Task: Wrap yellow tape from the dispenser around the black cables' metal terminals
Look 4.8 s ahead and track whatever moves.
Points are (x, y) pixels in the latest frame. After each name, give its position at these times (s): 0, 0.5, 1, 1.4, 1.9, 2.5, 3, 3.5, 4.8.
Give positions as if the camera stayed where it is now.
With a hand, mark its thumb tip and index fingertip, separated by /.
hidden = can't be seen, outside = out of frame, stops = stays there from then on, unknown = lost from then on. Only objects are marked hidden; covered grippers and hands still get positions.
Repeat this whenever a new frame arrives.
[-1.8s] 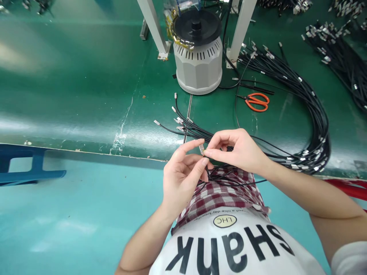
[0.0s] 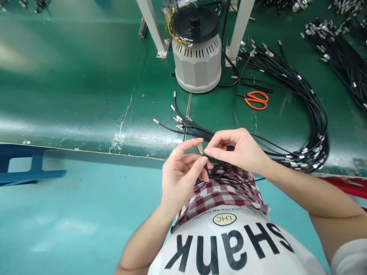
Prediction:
black cable with metal terminal: (206, 167) (206, 167) (206, 167) (206, 167) (207, 167) (204, 165) (203, 164) (203, 164) (190, 176)
left hand: (208, 159)/(203, 142) (207, 158)/(201, 141) (207, 158)/(202, 141) (208, 158)/(202, 142) (209, 158)/(202, 142) (202, 151)/(203, 143) (205, 155)/(200, 156) (204, 155)/(202, 155) (179, 159)/(179, 154)
right hand: (206, 153)/(209, 158) (204, 154)/(209, 157) (203, 154)/(208, 158) (202, 154)/(208, 157) (202, 154)/(208, 157) (203, 154)/(206, 157) (205, 150)/(203, 151) (202, 148)/(199, 149) (194, 138)/(193, 137)

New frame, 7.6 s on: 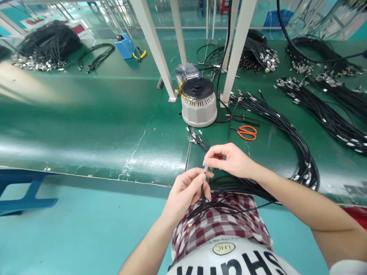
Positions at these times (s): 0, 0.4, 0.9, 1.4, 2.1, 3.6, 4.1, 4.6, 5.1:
black cable with metal terminal: (204, 185) (199, 182) (194, 187) (201, 189) (210, 189) (213, 193) stops
piece of yellow tape: hidden hidden (189, 101) (216, 180) (212, 178) (210, 182) stops
left hand: (206, 174)/(213, 178) (200, 169)/(206, 176) (192, 172)/(200, 179) (205, 176)/(208, 179) (213, 179)/(210, 183) (214, 186)/(213, 170) stops
right hand: (204, 167)/(207, 167) (194, 155)/(197, 155) (190, 97)/(190, 104) (206, 167)/(219, 185) (215, 178)/(214, 181) (212, 182)/(214, 184) stops

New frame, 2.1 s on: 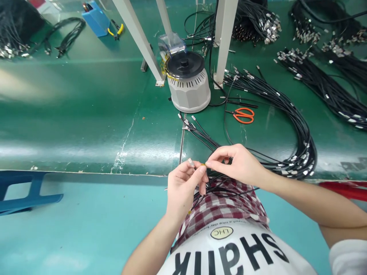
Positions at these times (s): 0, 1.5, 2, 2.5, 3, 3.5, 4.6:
piece of yellow tape: (204, 165) (202, 170) (201, 170) (201, 170) (201, 169) (200, 168) (197, 168)
left hand: (205, 166)/(203, 170) (206, 173)/(206, 156) (206, 173)/(205, 156) (205, 174)/(205, 157) (207, 175)/(205, 157) (201, 170)/(201, 158) (201, 172)/(199, 173)
right hand: (207, 164)/(207, 168) (204, 169)/(207, 171) (204, 171)/(207, 173) (203, 171)/(207, 172) (203, 171)/(207, 172) (203, 171)/(205, 171) (197, 170)/(198, 169)

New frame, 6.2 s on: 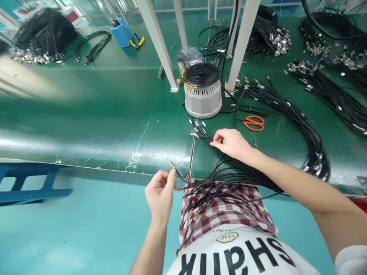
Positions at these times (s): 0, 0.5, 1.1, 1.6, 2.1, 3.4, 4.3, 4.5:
black cable with metal terminal: (182, 179) (190, 188) hidden hidden hidden hidden (181, 171) (181, 171)
black cable with metal terminal: (208, 140) (200, 151) (202, 166) (191, 163) (192, 164) (201, 169) (215, 178) (215, 178)
piece of yellow tape: hidden hidden hidden (190, 85) (201, 151) (210, 159) (212, 167) (212, 167)
left hand: (175, 171)/(174, 182) (190, 179)/(188, 189) (200, 158)/(206, 159) (190, 155)/(197, 157) (189, 156)/(197, 157) (208, 161)/(206, 164) (218, 172)/(213, 153) (218, 172)/(213, 153)
right hand: (212, 143)/(216, 144) (210, 162)/(215, 159) (203, 153)/(202, 151) (193, 80)/(191, 93) (191, 148)/(202, 160) (211, 160)/(210, 162) (214, 171)/(216, 167) (213, 170)/(216, 167)

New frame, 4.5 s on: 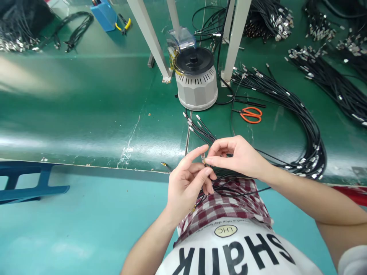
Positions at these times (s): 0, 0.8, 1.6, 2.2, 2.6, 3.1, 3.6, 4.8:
black cable with metal terminal: (208, 174) (206, 173) (206, 174) (206, 174) (202, 175) (189, 167) (185, 175) hidden
piece of yellow tape: (204, 163) (203, 162) (201, 161) (200, 159) (195, 160) (182, 157) hidden hidden
left hand: (210, 169)/(206, 147) (204, 164)/(206, 152) (207, 166)/(201, 171) (208, 168)/(201, 168) (201, 168)/(208, 168) (193, 164)/(191, 167) (177, 163)/(181, 166) (194, 144)/(200, 144)
right hand: (205, 166)/(208, 163) (205, 164)/(208, 165) (204, 161)/(202, 160) (202, 160)/(202, 160) (198, 164)/(195, 157) (197, 145)/(196, 151) (194, 152)/(199, 152) (211, 138)/(207, 137)

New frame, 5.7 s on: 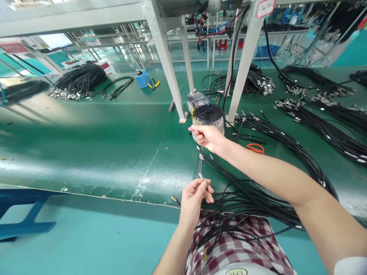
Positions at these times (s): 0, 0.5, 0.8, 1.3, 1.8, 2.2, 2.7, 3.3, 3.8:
black cable with metal terminal: (205, 189) (223, 196) (225, 197) (222, 195) (220, 194) (227, 197) (226, 199) (227, 200) (225, 196)
piece of yellow tape: (192, 132) (232, 191) (231, 190) (229, 188) (231, 186) (225, 189) (223, 189) (223, 190) (221, 187)
left hand: (207, 182)/(211, 182) (225, 187)/(225, 186) (234, 192)/(231, 195) (227, 188)/(224, 190) (221, 187)/(217, 179) (224, 193)/(219, 176) (226, 194)/(222, 177) (227, 195)/(223, 177) (221, 186)/(222, 177)
right hand: (192, 127)/(191, 131) (225, 177)/(233, 198) (227, 182)/(241, 200) (228, 195)/(225, 189) (231, 186)/(228, 188) (228, 190)/(229, 191) (224, 189)/(226, 190) (224, 190)/(226, 191) (226, 187)/(224, 189)

